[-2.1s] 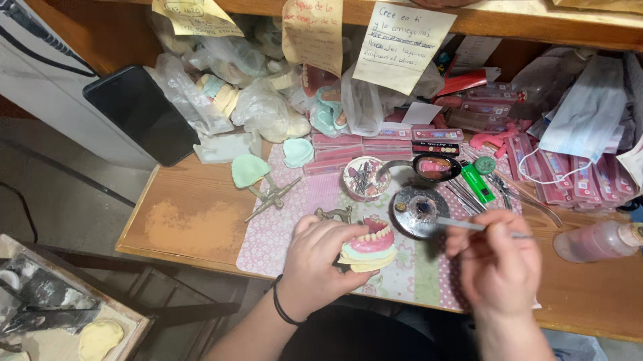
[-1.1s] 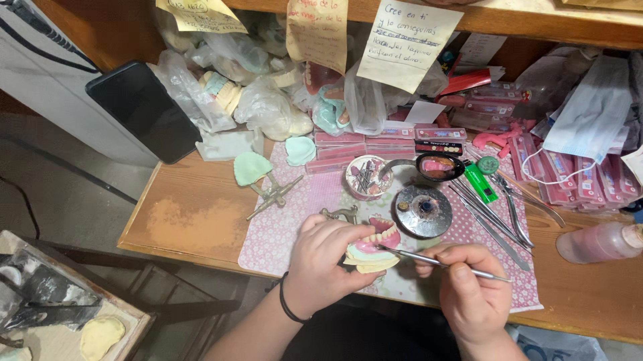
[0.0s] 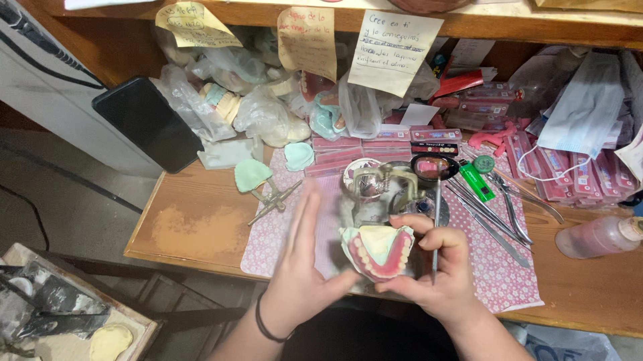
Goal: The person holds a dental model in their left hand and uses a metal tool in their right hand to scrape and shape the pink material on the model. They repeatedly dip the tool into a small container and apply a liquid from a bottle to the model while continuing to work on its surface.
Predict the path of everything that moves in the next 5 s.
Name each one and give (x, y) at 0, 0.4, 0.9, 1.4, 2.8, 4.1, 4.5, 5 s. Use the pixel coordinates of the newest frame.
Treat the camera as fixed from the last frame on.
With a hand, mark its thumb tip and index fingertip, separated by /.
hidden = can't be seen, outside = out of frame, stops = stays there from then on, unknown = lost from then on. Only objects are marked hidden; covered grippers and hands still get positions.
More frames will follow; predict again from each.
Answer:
dental model with pink wax on brass articulator: (377, 239) (370, 234) (368, 212) (367, 214) stops
thin metal wax carving tool: (437, 229) (432, 239) (502, 200) (498, 207) (455, 243) (453, 233) (448, 247) (450, 246)
left hand: (361, 269)/(313, 196) (377, 287)/(351, 200) (377, 251)/(346, 196) (366, 252)/(343, 198) (374, 255)/(345, 198) stops
right hand: (384, 289)/(427, 248) (392, 289)/(416, 247) (506, 194)/(491, 189) (512, 210)/(495, 200) (463, 251)/(446, 240) (462, 241)/(448, 231) (452, 251)/(434, 243) (460, 254)/(444, 244)

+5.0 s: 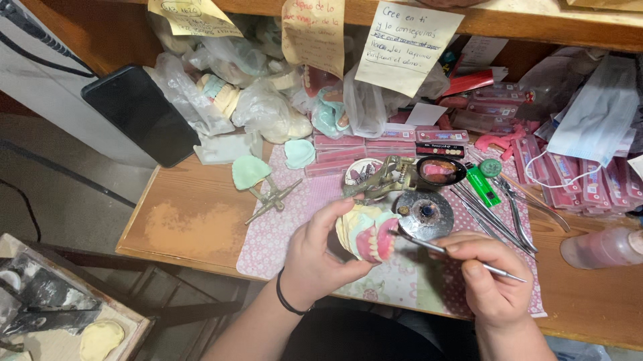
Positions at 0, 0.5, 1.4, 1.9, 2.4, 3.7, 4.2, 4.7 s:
dental model with pink wax on brass articulator: (367, 223) (367, 220) (364, 215) (364, 215) (364, 216) (364, 213) stops
thin metal wax carving tool: (457, 257) (514, 216) (458, 257) (448, 254) (445, 260) (443, 260) (444, 274) (480, 245)
right hand: (467, 266)/(450, 254) (524, 213)/(509, 207) (466, 267)/(450, 254) (454, 263)/(440, 251) (447, 272)/(432, 257) (449, 273)/(436, 259) (450, 288)/(435, 274) (494, 249)/(484, 247)

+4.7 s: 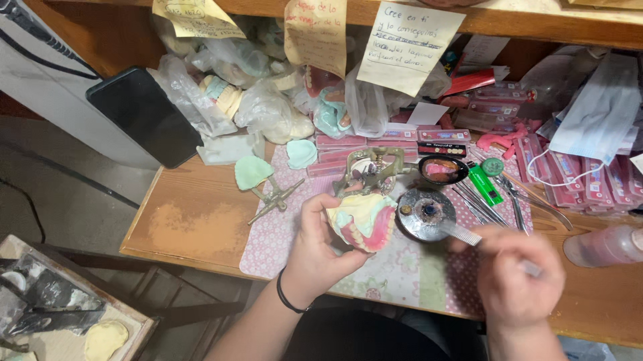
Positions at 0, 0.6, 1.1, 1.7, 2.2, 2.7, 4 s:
thin metal wax carving tool: (482, 245) (511, 212) (448, 272) (433, 271) (456, 266) (506, 208) (445, 272)
left hand: (371, 251)/(341, 205) (372, 251)/(327, 179) (367, 246)/(330, 184) (371, 248)/(331, 185) (371, 246)/(328, 183) (366, 244)/(336, 183) (364, 246)/(341, 210)
right hand: (496, 248)/(486, 247) (519, 212)/(508, 205) (456, 286)/(443, 270) (440, 286)/(425, 272) (469, 282)/(456, 266) (510, 206)/(501, 200) (453, 289)/(439, 274)

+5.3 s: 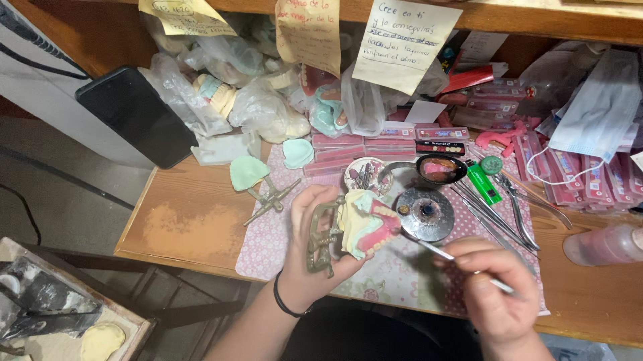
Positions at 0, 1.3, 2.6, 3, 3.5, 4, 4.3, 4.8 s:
thin metal wax carving tool: (457, 262) (509, 207) (447, 257) (511, 206) (463, 249) (450, 257) (449, 260) (510, 206)
left hand: (369, 254)/(335, 194) (371, 251)/(334, 200) (375, 252)/(332, 192) (375, 250)/(327, 194) (371, 251)/(336, 206) stops
right hand: (478, 280)/(462, 266) (521, 207)/(505, 200) (458, 272)/(442, 257) (519, 204)/(505, 199) (470, 258)/(456, 246) (461, 269)/(446, 257) (460, 274)/(445, 260) (520, 202)/(506, 199)

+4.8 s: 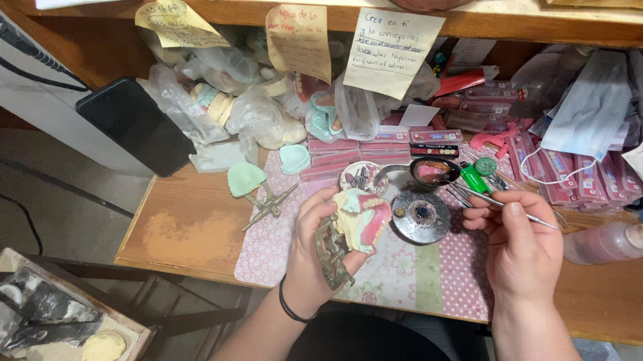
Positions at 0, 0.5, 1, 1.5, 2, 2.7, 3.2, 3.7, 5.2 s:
thin metal wax carving tool: (502, 206) (457, 251) (435, 253) (437, 248) (445, 243) (503, 209) (430, 252) (432, 261) (431, 262)
right hand: (511, 201)/(498, 199) (459, 259)/(445, 248) (445, 264)/(430, 253) (449, 259)/(435, 249) (457, 254)/(443, 242) (514, 207)/(499, 202) (441, 265)/(426, 252) (446, 272)/(429, 260) (444, 277)/(427, 263)

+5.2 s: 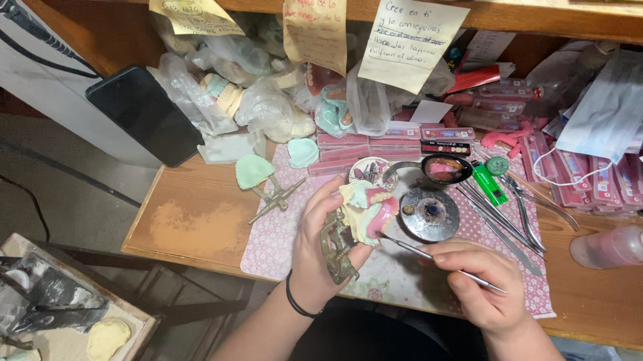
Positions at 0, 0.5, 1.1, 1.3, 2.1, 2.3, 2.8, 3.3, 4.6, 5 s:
thin metal wax carving tool: (441, 262) (443, 265) (440, 262) (437, 263) (440, 267) (456, 256) (509, 215) (436, 256) (458, 249) (511, 218)
right hand: (455, 277)/(437, 262) (457, 282)/(440, 269) (451, 279)/(437, 264) (447, 278)/(432, 262) (452, 285)/(437, 271) (473, 277)/(462, 262) (515, 213)/(506, 205) (449, 269)/(437, 256) (465, 260)/(453, 245) (525, 223)/(511, 212)

